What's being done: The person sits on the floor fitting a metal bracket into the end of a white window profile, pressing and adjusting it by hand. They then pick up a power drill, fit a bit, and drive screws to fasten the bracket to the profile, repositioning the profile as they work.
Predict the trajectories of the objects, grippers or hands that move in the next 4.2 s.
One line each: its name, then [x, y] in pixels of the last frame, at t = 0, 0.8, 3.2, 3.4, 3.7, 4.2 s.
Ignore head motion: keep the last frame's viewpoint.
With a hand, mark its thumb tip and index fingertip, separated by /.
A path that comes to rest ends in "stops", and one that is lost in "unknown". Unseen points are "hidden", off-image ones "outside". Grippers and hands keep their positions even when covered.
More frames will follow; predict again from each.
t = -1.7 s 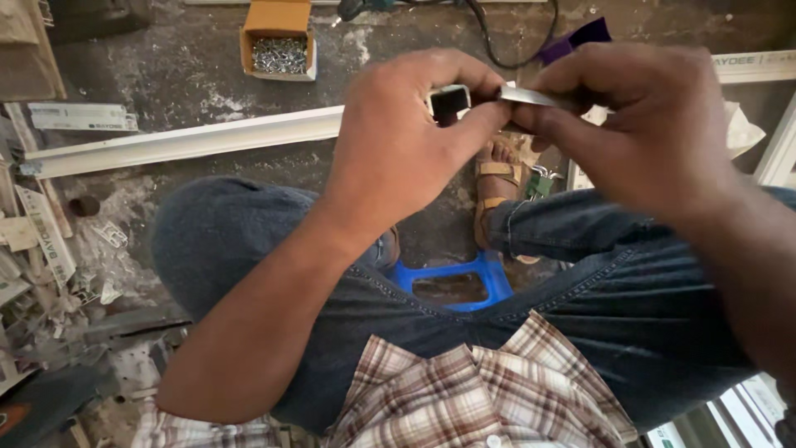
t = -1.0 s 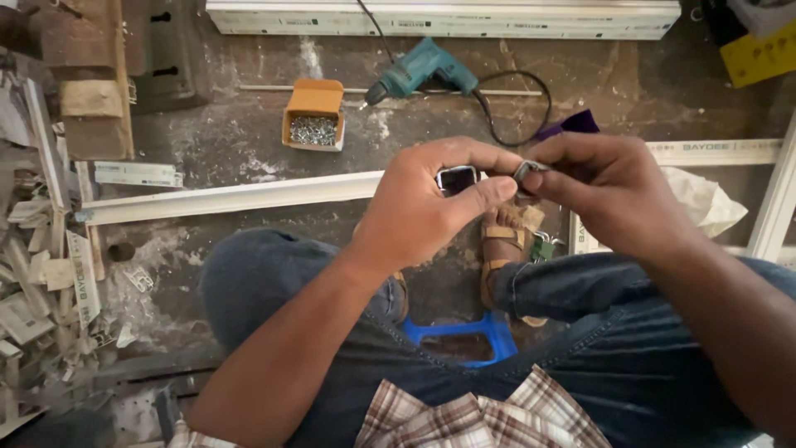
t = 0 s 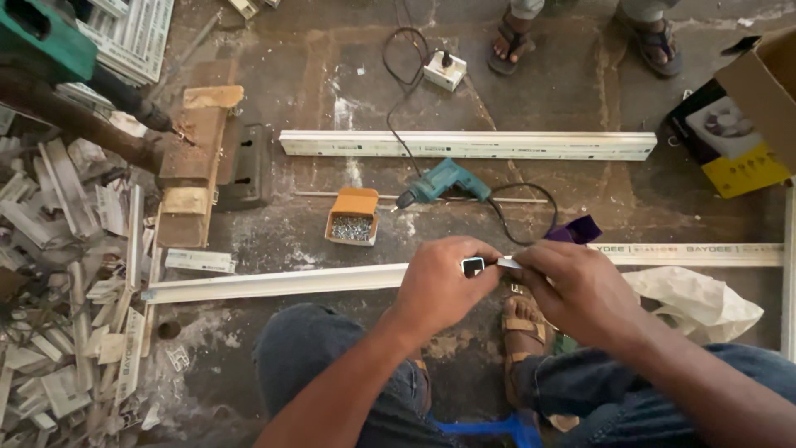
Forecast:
small metal channel bracket: [473, 266] [431, 282] hidden hidden [339, 160] [318, 148]
small metal channel bracket: [509, 264] [493, 281] hidden hidden [405, 148] [418, 142]
left hand: [497, 269]/[496, 254] [467, 292]/[470, 279] unknown
right hand: [523, 274]/[519, 261] [500, 292]/[498, 295] unknown

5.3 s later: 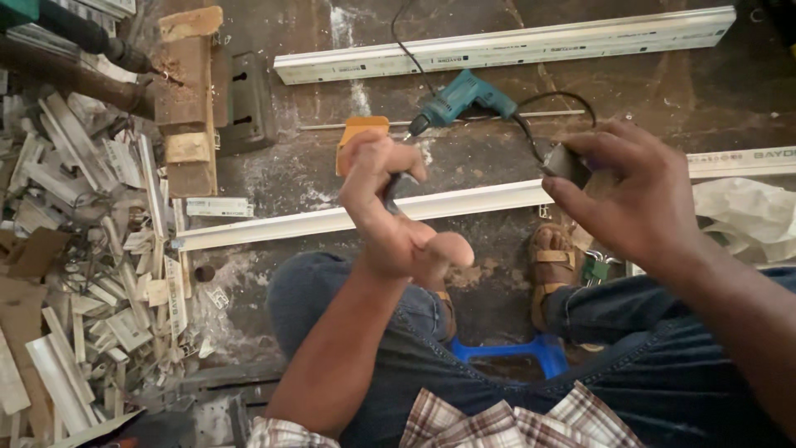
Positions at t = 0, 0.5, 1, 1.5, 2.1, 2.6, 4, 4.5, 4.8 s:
small metal channel bracket: [392, 192] [447, 168] [472, 183] [488, 161] [504, 184] [487, 179] [492, 202] [465, 191] [478, 189]
small metal channel bracket: [566, 165] [523, 185] [537, 174] [555, 137] [527, 160] [492, 190] [505, 200] [507, 197] [512, 207]
left hand: [466, 258]/[380, 138] [484, 162]/[468, 142] [467, 153]/[488, 139] [478, 164]/[502, 128] [486, 184]/[509, 157] [472, 184]/[496, 162] [489, 223]/[486, 178] [469, 218]/[463, 169] [473, 226]/[472, 175]
right hand: [556, 188]/[569, 146] [518, 208]/[512, 163] [532, 191]/[542, 146] [568, 156]/[575, 130] [531, 182]/[513, 175] [514, 200]/[512, 154] [505, 216]/[511, 171] [513, 212]/[507, 176] [519, 217]/[509, 184]

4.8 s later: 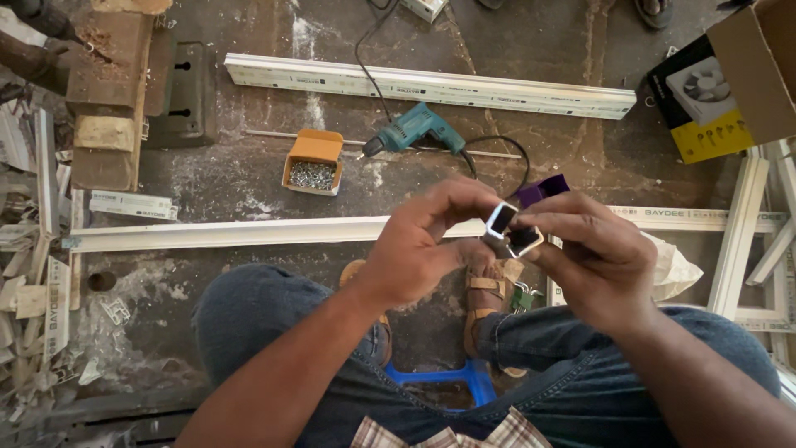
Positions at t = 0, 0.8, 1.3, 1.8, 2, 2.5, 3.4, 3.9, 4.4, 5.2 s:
small metal channel bracket: [500, 221] [502, 233] [501, 238] [494, 255] [499, 253] [483, 238] [505, 241] [507, 262] [520, 266] [499, 231]
small metal channel bracket: [525, 241] [518, 233] [519, 240] [512, 263] [514, 262] [549, 250] [518, 243] [517, 262] [527, 266] [508, 233]
left hand: [491, 257]/[495, 208] [500, 262]/[505, 214] [496, 264]/[501, 220] [488, 271]/[497, 237] [497, 268]/[509, 236] [496, 262]/[484, 220] [504, 258]/[506, 221] [504, 279]/[508, 243] [511, 287]/[531, 252] [470, 227]/[507, 215]
right hand: [528, 252]/[526, 220] [514, 266]/[526, 214] [516, 269]/[525, 215] [517, 276]/[519, 233] [525, 272]/[524, 233] [539, 259]/[556, 222] [525, 260]/[523, 215] [516, 287]/[520, 232] [523, 274]/[538, 229] [508, 282]/[526, 193]

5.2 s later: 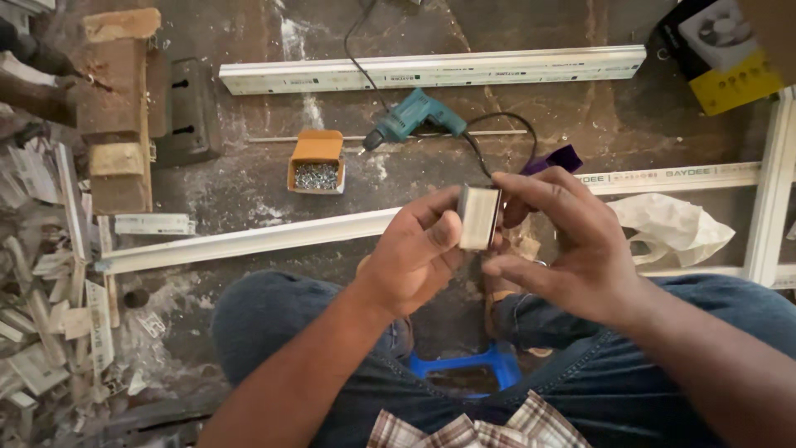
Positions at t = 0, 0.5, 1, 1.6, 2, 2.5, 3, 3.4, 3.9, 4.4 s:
small metal channel bracket: [478, 218] [485, 234] [488, 239] [490, 257] [612, 170] [553, 184] [540, 188] [535, 190] [534, 190] [548, 184]
small metal channel bracket: [488, 219] [495, 233] [493, 239] [494, 261] [614, 172] [554, 185] [541, 189] [536, 191] [534, 190] [549, 185]
left hand: [445, 218]/[489, 200] [457, 236]/[499, 219] [477, 234]/[483, 210] [474, 224]/[502, 235] [409, 213]/[428, 213] [424, 193]/[430, 196] [434, 197]/[439, 203] [431, 192]/[437, 200] stops
right hand: [492, 270]/[499, 176] [496, 270]/[508, 196] [507, 246]/[491, 206] [513, 249]/[501, 239] [632, 162]/[627, 158] [562, 180]/[558, 180] [548, 184]/[540, 186] [543, 187]/[537, 189] [538, 187]/[533, 188] [556, 183]/[549, 181]

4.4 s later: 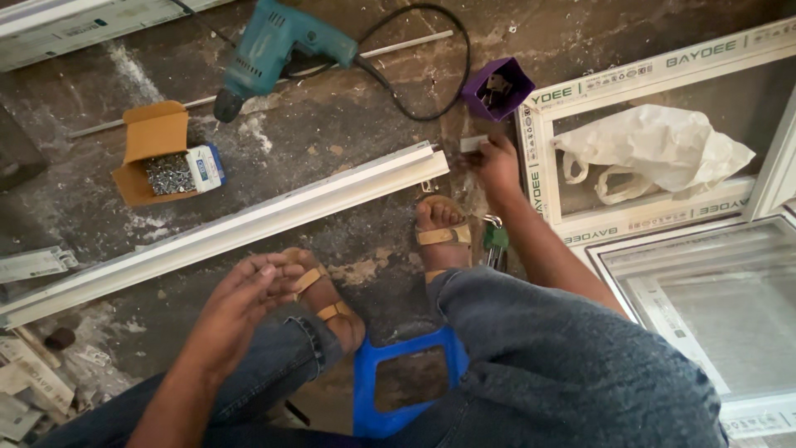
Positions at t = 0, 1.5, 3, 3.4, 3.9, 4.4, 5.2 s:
small metal channel bracket: [473, 144] [471, 151] [455, 151] [452, 154] [449, 153] hidden hidden
small metal channel bracket: [474, 144] [472, 151] [457, 151] [454, 154] [450, 153] hidden hidden
left hand: [268, 267]/[287, 261] [266, 267]/[285, 259] [273, 267]/[295, 260] [270, 266]/[293, 258] [275, 269]/[290, 263] [297, 270]/[297, 257] [293, 267]/[295, 256]
right hand: [482, 142]/[474, 138] [483, 143]/[473, 145] [463, 145]/[457, 147] [459, 151]/[456, 149] [454, 153]/[450, 151] [451, 163]/[447, 160] [443, 168]/[445, 161]

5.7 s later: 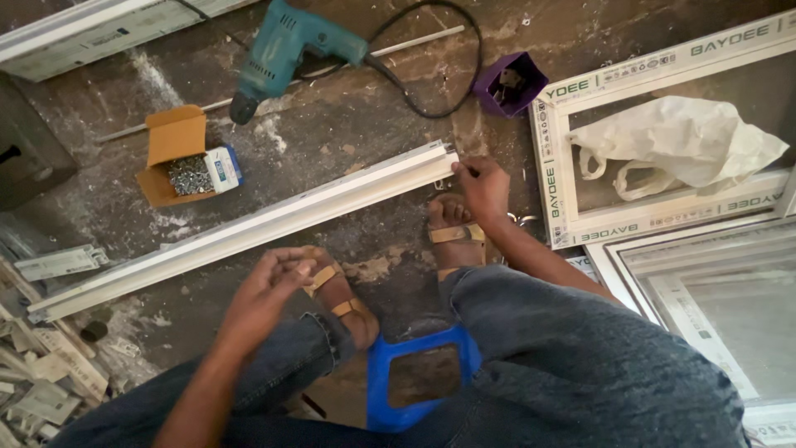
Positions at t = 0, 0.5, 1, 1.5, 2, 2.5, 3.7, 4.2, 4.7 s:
left hand: [306, 265]/[305, 256] [307, 263]/[309, 253] [309, 263]/[307, 254] [313, 265]/[312, 254] [314, 264]/[313, 252] [318, 262]/[317, 250] [323, 260]/[323, 247] stops
right hand: [455, 166]/[463, 162] [456, 164]/[461, 162] [455, 163]/[461, 152] [456, 163]/[462, 155] [462, 148]/[460, 139] [458, 151]/[453, 145] [464, 154]/[456, 143] [466, 149]/[456, 141] [467, 148]/[458, 141]

